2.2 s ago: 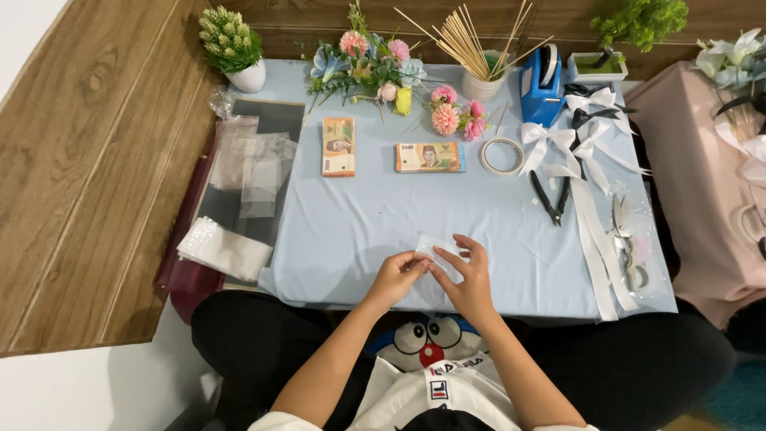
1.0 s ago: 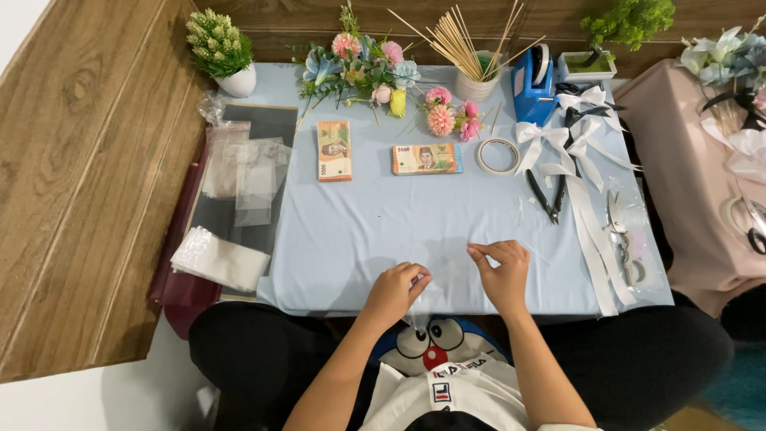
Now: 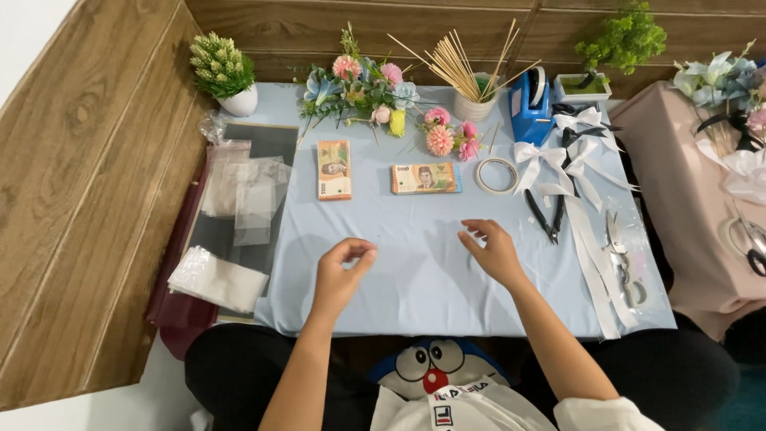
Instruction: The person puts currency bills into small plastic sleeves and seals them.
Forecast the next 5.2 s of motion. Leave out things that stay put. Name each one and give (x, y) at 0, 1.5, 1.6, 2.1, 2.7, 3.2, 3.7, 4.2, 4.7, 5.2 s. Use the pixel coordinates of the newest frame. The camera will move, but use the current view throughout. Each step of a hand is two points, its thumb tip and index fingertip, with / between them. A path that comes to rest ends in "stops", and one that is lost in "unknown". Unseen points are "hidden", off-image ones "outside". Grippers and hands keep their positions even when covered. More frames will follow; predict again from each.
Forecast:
clear plastic sleeve: (378, 255) (353, 244) (357, 247) (358, 242) (350, 231) (389, 241) (404, 244) (408, 258) stops
orange 5000 rupiah bill: (425, 178) (414, 233) (406, 255) (375, 283) (375, 274) (406, 267) (412, 254) (416, 264) (414, 265) (411, 262)
left hand: (375, 255)/(375, 249) (347, 241)/(343, 228) (351, 244)/(349, 230) (363, 252)/(361, 232) (366, 256)/(358, 231) (396, 271)/(393, 245) (413, 284)/(414, 257) (395, 258)/(373, 253) (402, 257)/(397, 259) (401, 257)/(397, 261)
right hand: (459, 235)/(463, 224) (437, 250)/(429, 232) (428, 268)/(420, 254) (417, 301)/(389, 289) (412, 302)/(387, 279) (426, 287)/(414, 261) (429, 281)/(425, 257) (424, 270)/(424, 270) (424, 275)/(430, 286) (416, 275)/(428, 293)

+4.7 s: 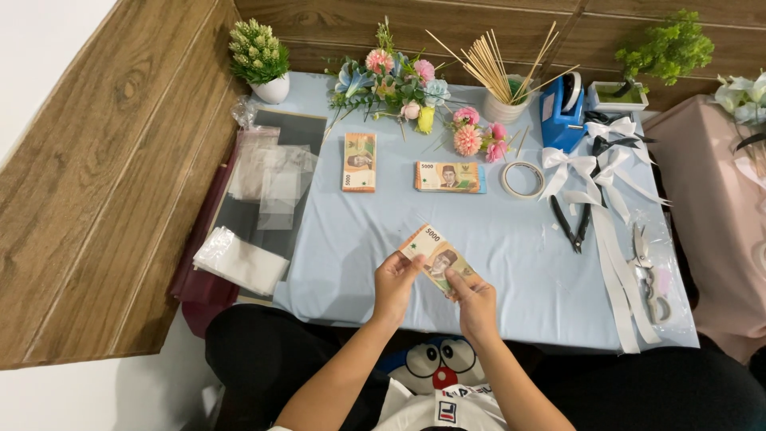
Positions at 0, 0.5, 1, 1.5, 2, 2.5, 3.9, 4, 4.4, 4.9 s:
clear plastic sleeve: (437, 260) (438, 258) (436, 257) (436, 257) (443, 260) (456, 263) (431, 264) stops
left hand: (431, 253)/(425, 254) (429, 253)/(424, 256) (436, 258)/(429, 255) (429, 257)/(422, 249) (407, 255)/(413, 249) (436, 288)/(432, 282) (423, 317)/(426, 296) (431, 310)/(426, 298) (432, 300)/(429, 293) (434, 293)/(430, 283)
right hand: (447, 273)/(452, 285) (441, 272)/(452, 290) (443, 269)/(448, 283) (447, 270)/(452, 283) (472, 259)/(465, 274) (449, 268)/(456, 273) (444, 249)/(438, 239) (436, 263)/(428, 257) (443, 249)/(432, 243) (446, 253)/(436, 241)

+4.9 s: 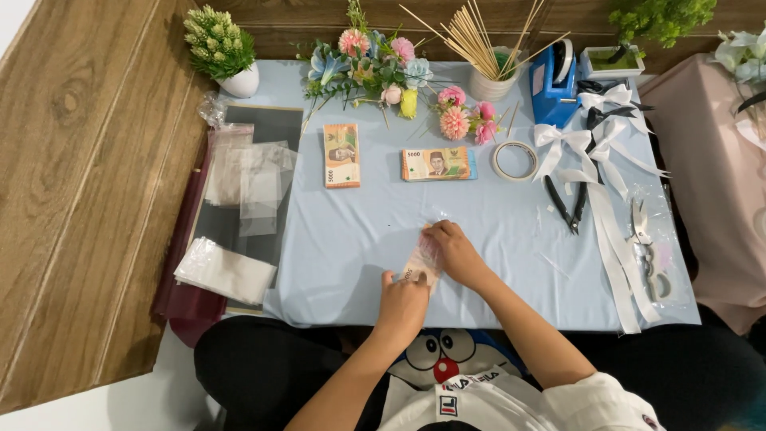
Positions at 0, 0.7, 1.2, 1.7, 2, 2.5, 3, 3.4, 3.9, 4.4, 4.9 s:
clear plastic sleeve: (424, 260) (432, 249) (432, 250) (429, 253) (431, 256) (429, 255) (431, 256) (426, 257) (428, 259) (367, 198) (344, 147)
orange 5000 rupiah bill: (423, 261) (432, 249) (432, 250) (429, 253) (431, 256) (429, 255) (431, 256) (426, 257) (428, 259) (367, 198) (344, 147)
left hand: (427, 290)/(422, 280) (432, 269)/(435, 249) (430, 269)/(436, 245) (432, 267)/(422, 240) (429, 268)/(426, 237) (430, 270)/(423, 237) (431, 270)/(423, 239) (432, 272)/(413, 240) (424, 285)/(400, 264) (363, 215)/(360, 210) (354, 173)/(345, 155)
right hand: (436, 247)/(425, 235) (452, 228)/(461, 213) (440, 252)/(437, 223) (435, 263)/(431, 234) (433, 272)/(427, 240) (443, 279)/(432, 248) (434, 247)/(424, 230) (436, 250)/(421, 228) (473, 243)/(483, 214) (484, 240)/(494, 221) (487, 239)/(496, 221)

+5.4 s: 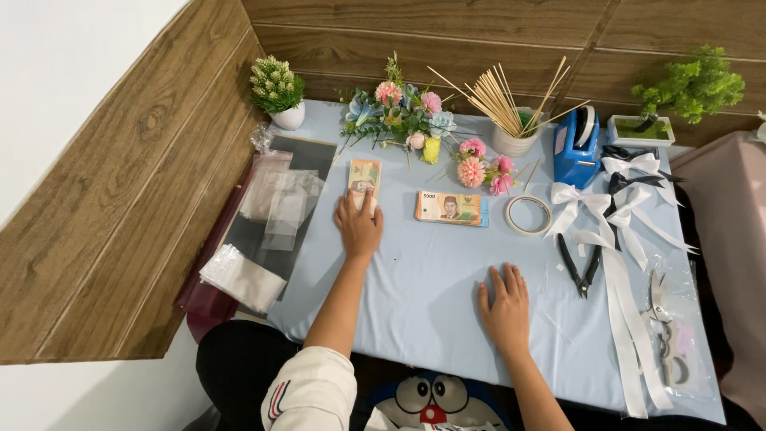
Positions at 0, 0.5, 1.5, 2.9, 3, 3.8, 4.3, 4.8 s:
clear plastic sleeve: (283, 220) (283, 220) (272, 218) (434, 304) (434, 305) (428, 311) (425, 317) (420, 335)
left hand: (378, 209)/(370, 191) (351, 207)/(332, 194) (278, 203)/(279, 203) (427, 323)/(432, 315) (426, 321)/(433, 314) (424, 317)/(428, 314) (426, 318)/(428, 317) (428, 323)/(429, 321)
right hand: (482, 286)/(492, 270) (483, 287)/(492, 271) (486, 288)/(494, 273) (424, 321)/(429, 307) (426, 321)/(429, 309) (429, 320)/(430, 312) (433, 319)/(432, 316) (435, 321)/(432, 319)

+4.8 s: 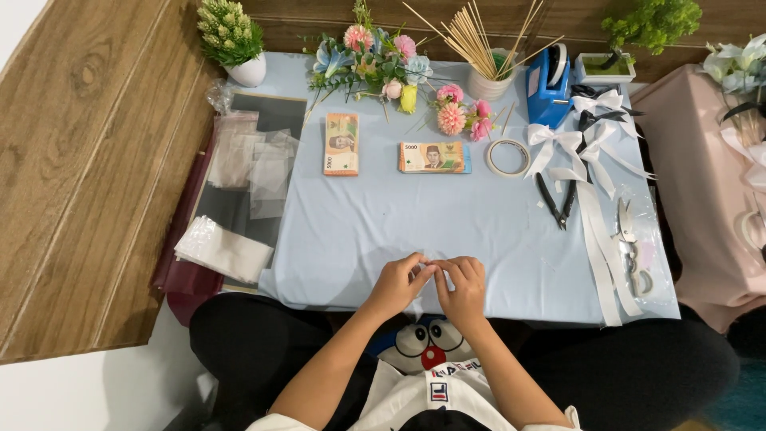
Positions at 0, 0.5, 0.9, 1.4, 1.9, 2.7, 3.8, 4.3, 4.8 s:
clear plastic sleeve: (424, 281) (429, 279) (438, 282) (433, 250) (418, 255) (367, 228) (337, 225) (368, 226) (356, 220)
orange 5000 rupiah bill: (432, 157) (432, 157) (432, 157) (432, 157) (432, 157) (432, 157) (460, 164) (451, 228) (380, 272)
left hand: (431, 269)/(431, 267) (434, 268)/(433, 269) (429, 272)/(427, 272) (401, 256)/(396, 258) (429, 273)/(420, 240) (346, 224)/(336, 221) (325, 223)/(324, 213) (365, 229)/(363, 215) (375, 234)/(368, 213)
right hand: (437, 265)/(435, 264) (443, 262)/(441, 264) (465, 250)/(464, 252) (447, 232)/(447, 230) (426, 258)/(424, 251) (457, 171)/(468, 163) (462, 181)/(474, 182) (463, 240)/(457, 227) (418, 292)/(390, 277)

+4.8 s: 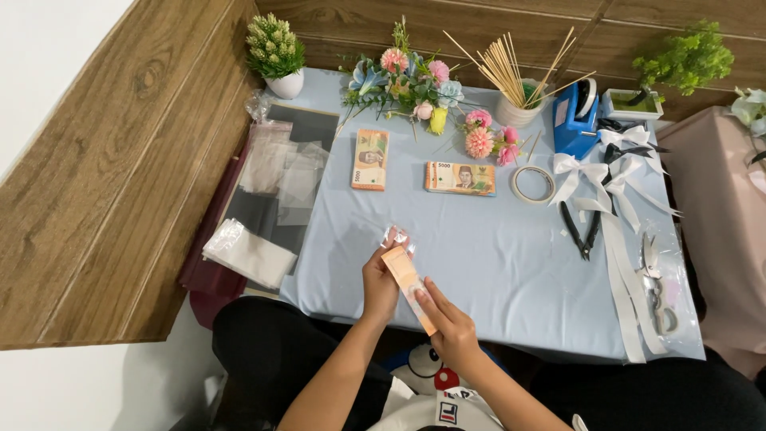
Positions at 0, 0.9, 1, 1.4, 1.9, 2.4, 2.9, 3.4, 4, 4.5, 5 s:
clear plastic sleeve: (389, 236) (393, 233) (396, 234) (402, 234) (424, 239) (436, 245) (435, 263) (433, 267) (434, 270) (432, 268) (429, 265)
orange 5000 rupiah bill: (410, 289) (415, 271) (419, 270) (424, 272) (439, 268) (444, 256) (444, 269) (440, 272) (436, 271) (431, 267) (426, 263)
left hand: (408, 250)/(400, 229) (411, 260)/(401, 233) (412, 260)/(403, 233) (419, 263)/(407, 235) (431, 273)/(429, 244) (447, 285)/(452, 261) (413, 254)/(390, 244) (418, 255)/(405, 242) (423, 259)/(409, 246) stops
right hand: (445, 312)/(420, 294) (440, 305)/(421, 273) (443, 304)/(425, 271) (442, 298)/(430, 273) (451, 293)/(444, 264) (455, 285)/(457, 259) (448, 277)/(450, 271) (443, 281)/(453, 298) (443, 279)/(456, 297) (438, 282)/(451, 297) (448, 283)/(450, 290)

